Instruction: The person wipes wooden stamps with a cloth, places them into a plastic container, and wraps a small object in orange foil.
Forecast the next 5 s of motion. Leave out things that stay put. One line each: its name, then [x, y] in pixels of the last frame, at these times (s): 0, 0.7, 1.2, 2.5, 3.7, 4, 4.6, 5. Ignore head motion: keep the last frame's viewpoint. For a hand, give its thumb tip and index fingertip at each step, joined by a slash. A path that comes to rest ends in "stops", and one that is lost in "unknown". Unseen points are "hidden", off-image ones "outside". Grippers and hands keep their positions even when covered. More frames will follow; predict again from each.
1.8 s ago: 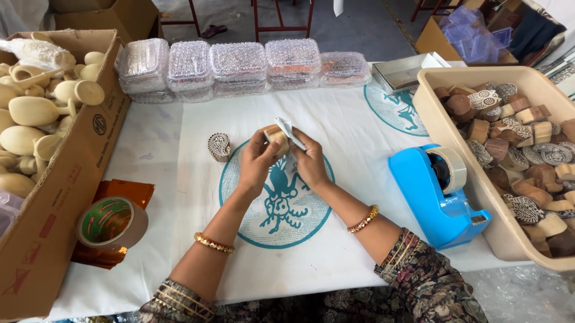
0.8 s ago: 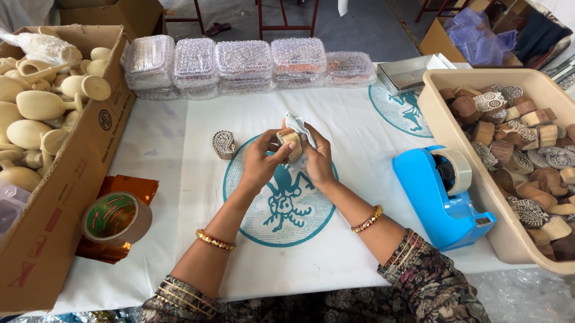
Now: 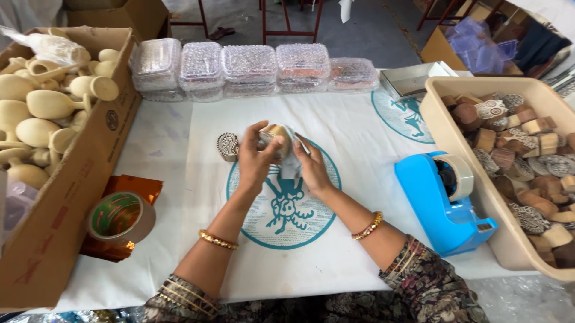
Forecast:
carved wooden stamp: [274, 140] [271, 142] [288, 156] [263, 134] [281, 143] [267, 136] [270, 139] [283, 146]
left hand: [282, 138]/[269, 124] [274, 136]/[272, 128] [293, 157]/[284, 147] [276, 139]/[259, 113] [289, 152]/[281, 125] [278, 144]/[266, 118] [280, 145]/[270, 121] [293, 153]/[286, 126]
right hand: [297, 141]/[286, 134] [290, 151]/[287, 129] [295, 145]/[290, 135] [283, 155]/[281, 135] [295, 147]/[290, 132] [290, 157]/[283, 142] [297, 161]/[284, 144] [296, 156]/[290, 138]

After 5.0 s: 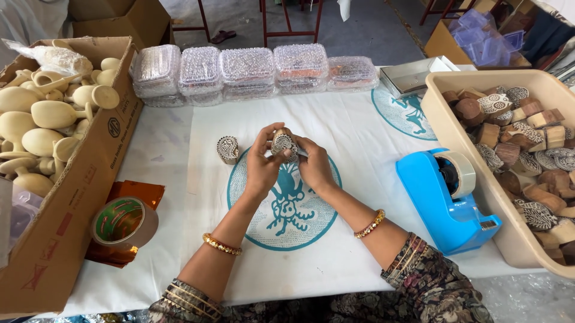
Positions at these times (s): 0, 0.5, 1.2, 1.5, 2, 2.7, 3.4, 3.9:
carved wooden stamp: [283, 145] [265, 134] [284, 141] [298, 152] [275, 137] [270, 135] [291, 152] [275, 140]
small white wiping cloth: [297, 149] [298, 130] [296, 133] [302, 128] [293, 138] [288, 140] [296, 135] [296, 141]
left hand: [293, 152]/[284, 125] [273, 140]/[258, 114] [293, 155]/[281, 122] [299, 170]/[296, 131] [281, 150]/[269, 116] [277, 149]/[265, 116] [290, 164]/[289, 131] [279, 143]/[266, 124]
right hand: [297, 155]/[290, 137] [302, 139]/[299, 123] [298, 140]/[294, 125] [311, 131]/[297, 125] [294, 140]/[289, 130] [295, 142]/[291, 133] [302, 138]/[295, 131] [289, 145]/[290, 130]

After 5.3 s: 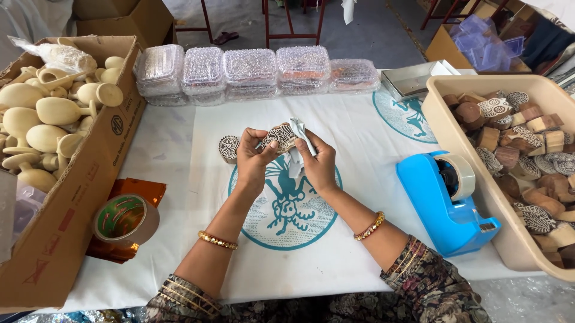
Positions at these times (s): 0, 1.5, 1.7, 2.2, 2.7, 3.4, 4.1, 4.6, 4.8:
carved wooden stamp: [279, 140] [280, 147] [280, 147] [279, 149] [276, 148] [274, 142] [284, 156] [285, 166] [284, 165]
small white wiping cloth: [300, 136] [295, 144] [296, 144] [296, 143] [294, 145] [291, 138] [303, 132] [286, 159] [285, 152]
left hand: [276, 142]/[266, 136] [290, 155]/[277, 134] [291, 156]/[279, 134] [292, 156]/[278, 137] [291, 154]/[277, 138] [284, 146]/[276, 130] [281, 148]/[275, 138] [289, 185]/[276, 127] [288, 183]/[272, 124]
right hand: [296, 138]/[297, 127] [294, 146]/[291, 135] [294, 146]/[291, 134] [294, 144]/[290, 134] [292, 147]/[288, 137] [293, 146]/[289, 133] [312, 141]/[305, 127] [295, 159]/[275, 155] [300, 158]/[281, 149]

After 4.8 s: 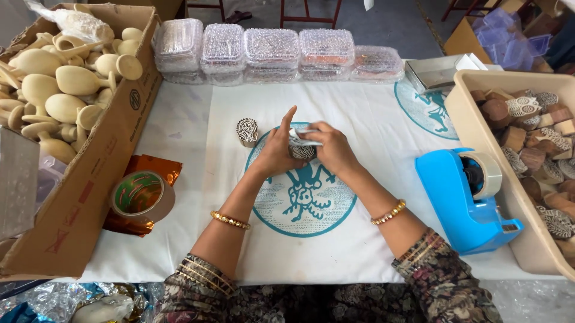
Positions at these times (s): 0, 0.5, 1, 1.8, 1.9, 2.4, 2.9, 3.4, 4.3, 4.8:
carved wooden stamp: [247, 132] [247, 132] [247, 132] [289, 124] [297, 139] [303, 137] [292, 128] [298, 124] [282, 118] [295, 127]
small white wiping cloth: [304, 136] [300, 137] [301, 146] [297, 139] [306, 125] [307, 122] [302, 126] [310, 119] [294, 129] [307, 119]
left hand: [304, 169]/[293, 107] [303, 169]/[294, 105] [302, 170]/[295, 106] [292, 151]/[291, 85] [303, 162]/[296, 88] [309, 160]/[295, 86] [313, 154]/[287, 82] [302, 124]/[297, 98] [269, 109]/[290, 98] [298, 120]/[304, 111]
right hand: [319, 144]/[300, 133] [311, 138]/[292, 138] [315, 146]/[300, 148] [309, 141]/[291, 137] [321, 130]/[305, 121] [323, 126]/[309, 115] [316, 130]/[302, 119] [307, 125]/[307, 114] [302, 141]/[294, 126] [311, 129]/[305, 112]

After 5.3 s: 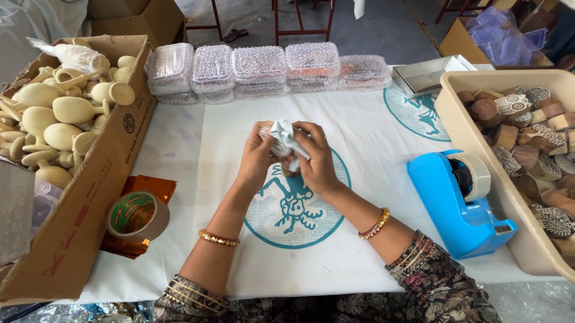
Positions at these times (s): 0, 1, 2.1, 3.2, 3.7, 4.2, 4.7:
carved wooden stamp: [289, 167] [289, 167] [291, 161] [292, 159] [290, 162] [289, 161] [277, 160]
carved wooden stamp: [271, 139] [271, 134] [267, 155] [268, 159] [290, 160] [312, 162] [307, 159]
small white wiping cloth: [287, 137] [286, 137] [308, 148] stops
left hand: [273, 132]/[278, 128] [273, 130]/[274, 123] [274, 177]/[269, 138] [273, 180]/[275, 132] [284, 165]/[271, 105] [295, 182]/[293, 130] [283, 180]/[277, 124]
right hand: [296, 147]/[286, 129] [294, 144]/[289, 126] [290, 188]/[279, 135] [292, 181]/[282, 136] [284, 172]/[275, 147] [301, 152]/[312, 142] [302, 180]/[297, 143]

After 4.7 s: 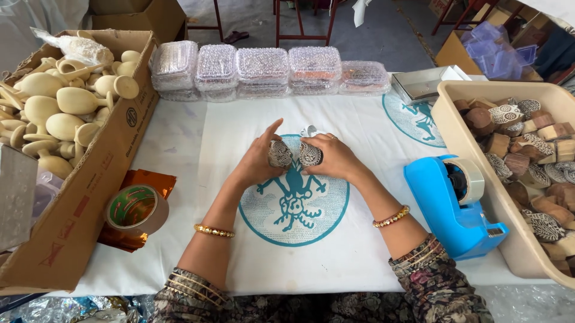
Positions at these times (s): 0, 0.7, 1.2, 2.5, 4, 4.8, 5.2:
left hand: [285, 176]/[281, 120] [285, 175]/[279, 118] [286, 176]/[278, 118] [291, 174]/[283, 119] [266, 251]/[256, 224] [256, 262]/[252, 237] [242, 266]/[236, 245]
right hand: [304, 176]/[300, 140] [302, 181]/[298, 136] [303, 181]/[297, 140] [302, 174]/[296, 137] [339, 222]/[332, 201] [377, 283]/[369, 262] outside

